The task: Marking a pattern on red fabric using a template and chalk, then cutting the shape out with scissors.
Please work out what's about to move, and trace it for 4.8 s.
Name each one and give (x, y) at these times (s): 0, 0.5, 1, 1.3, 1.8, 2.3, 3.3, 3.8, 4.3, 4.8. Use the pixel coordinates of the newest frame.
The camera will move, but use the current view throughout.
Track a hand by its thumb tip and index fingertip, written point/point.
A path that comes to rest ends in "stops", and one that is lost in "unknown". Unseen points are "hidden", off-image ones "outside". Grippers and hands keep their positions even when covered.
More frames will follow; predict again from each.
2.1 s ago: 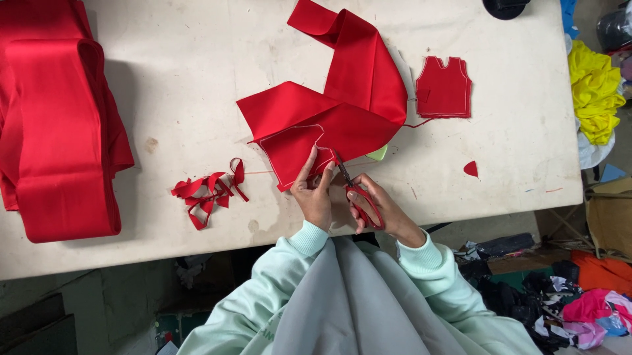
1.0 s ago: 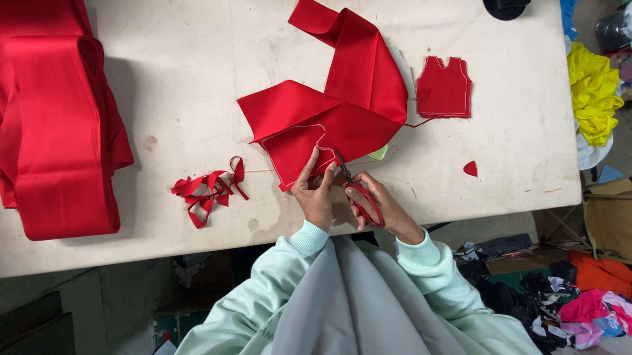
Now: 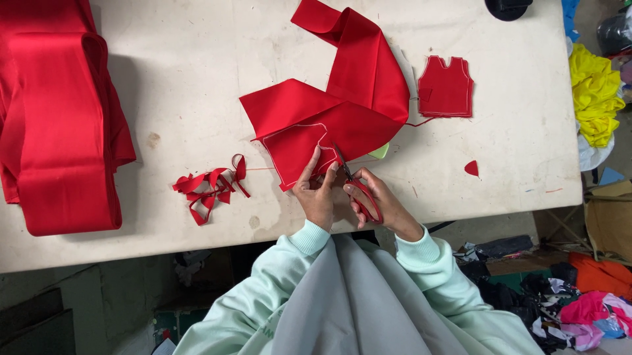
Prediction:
red-handled scissors: (357, 188) (358, 188) (358, 188) (364, 154) (366, 128) (347, 192) (341, 195) (341, 194) (340, 189) (340, 188)
red fabric strip with chalk outline: (336, 107) (337, 109) (334, 111) (345, 92) (332, 77) (330, 111) stops
left hand: (337, 163)/(317, 147) (338, 170)/(314, 153) (337, 171)/(308, 151) (321, 122)/(309, 95) (293, 78)/(296, 52) (315, 161)/(291, 142) (322, 172)/(288, 155) stops
right hand: (346, 185)/(346, 186) (348, 185)/(344, 185) (349, 186)/(345, 187) (364, 145)/(352, 161) (367, 116)/(359, 138) (338, 189)/(336, 189) (333, 194)/(333, 191) (332, 193)/(332, 191) (331, 189)/(332, 188) (331, 186)/(331, 187)

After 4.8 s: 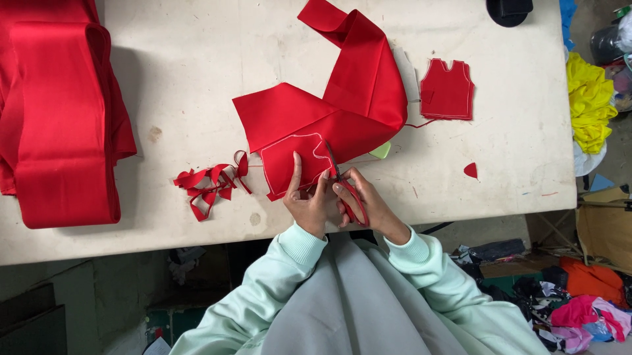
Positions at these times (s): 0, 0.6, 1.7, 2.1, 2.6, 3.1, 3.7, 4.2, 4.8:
red-handled scissors: (343, 186) (342, 187) (346, 183) (348, 180) (347, 179) (349, 176) (349, 173) stops
left hand: (326, 171)/(293, 152) (325, 171)/(293, 153) (328, 175)/(296, 156) (331, 177)/(298, 158) (329, 176)/(296, 156) (331, 178)/(298, 159) stops
right hand: (334, 184)/(333, 185) (332, 184)/(332, 184) (336, 179)/(337, 181) (337, 176)/(337, 178) (336, 176)/(338, 176) (337, 171)/(338, 174) (337, 171)/(339, 172) stops

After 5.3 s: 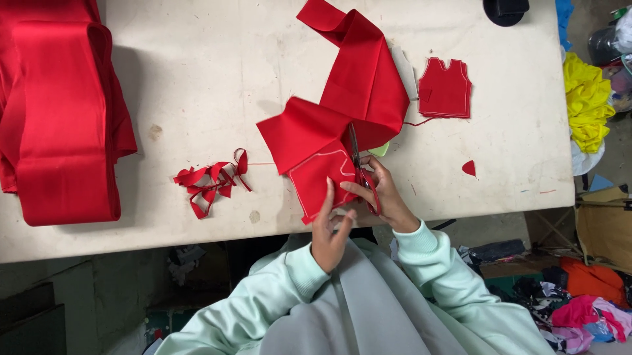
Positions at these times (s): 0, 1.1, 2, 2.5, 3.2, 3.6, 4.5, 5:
red-handled scissors: (361, 174) (426, 146) (376, 96) (361, 98) (374, 207) (356, 207) stops
red fabric strip with chalk outline: (338, 119) (368, 127) (302, 115) stops
left hand: (351, 213)/(330, 184) (347, 164)/(314, 106) (279, 141)/(259, 116) (290, 145)/(295, 131) (300, 158)/(290, 125) (299, 160)/(288, 126) stops
right hand: (338, 180)/(348, 160) (405, 170)/(400, 135) (347, 110)/(363, 80) (352, 118)/(364, 94) (370, 208)/(360, 210) (349, 210)/(344, 207) (345, 207)/(343, 205) (344, 211)/(344, 205)

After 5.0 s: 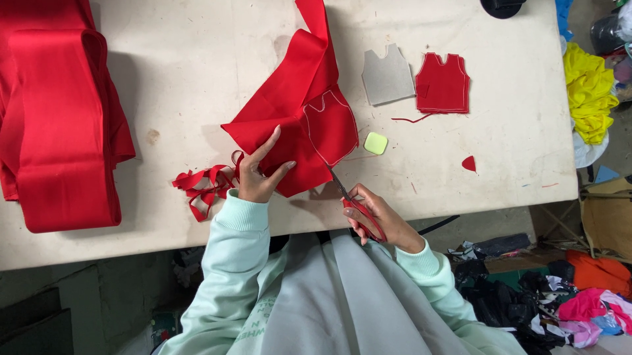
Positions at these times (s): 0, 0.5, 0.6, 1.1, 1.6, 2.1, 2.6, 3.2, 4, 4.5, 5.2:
left hand: (294, 162)/(280, 128) (297, 166)/(279, 130) (296, 165)/(278, 129) (299, 168)/(280, 129) (299, 169)/(280, 131) (299, 170)/(281, 132) (301, 171)/(283, 132) (301, 172)/(283, 132) (305, 177)/(288, 136) (305, 177)/(288, 136) (307, 179)/(293, 139)

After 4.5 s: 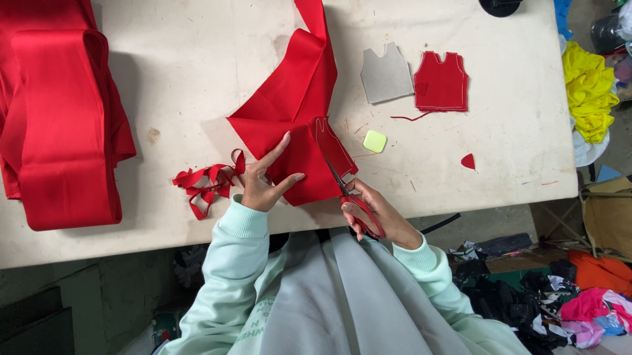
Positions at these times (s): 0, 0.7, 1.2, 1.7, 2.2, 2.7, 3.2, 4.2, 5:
left hand: (304, 175)/(287, 134) (307, 176)/(292, 137) (308, 179)/(295, 139) (307, 178)/(293, 138) (311, 182)/(297, 141) (312, 185)/(300, 143) (310, 183)/(295, 140) (313, 188)/(299, 142) (313, 192)/(302, 147)

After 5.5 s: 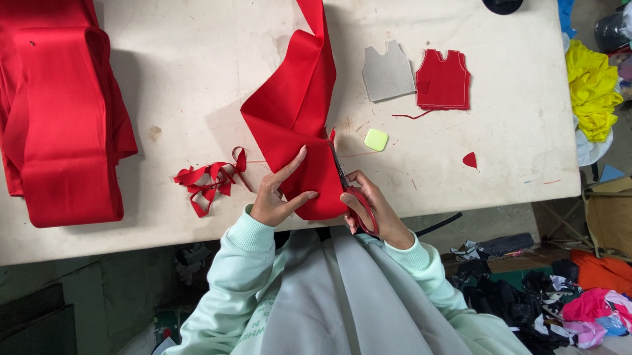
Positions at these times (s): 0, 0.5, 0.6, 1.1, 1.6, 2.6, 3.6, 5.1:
red-handled scissors: (351, 193) (347, 198) (347, 198) (346, 198) (344, 197) (316, 129) (345, 122) (353, 165)
left hand: (316, 192)/(305, 149) (308, 185)/(298, 149) (308, 185)/(298, 147) (308, 185)/(296, 148) (310, 186)/(299, 150) (263, 157)/(277, 127) (293, 147)/(286, 119) (308, 189)/(320, 142)
right hand: (341, 193)/(338, 188) (340, 200)/(336, 193) (340, 200)/(334, 191) (336, 201)/(336, 191) (342, 195)/(328, 186) (293, 157)/(294, 116) (317, 157)/(322, 120) (355, 186)/(345, 174)

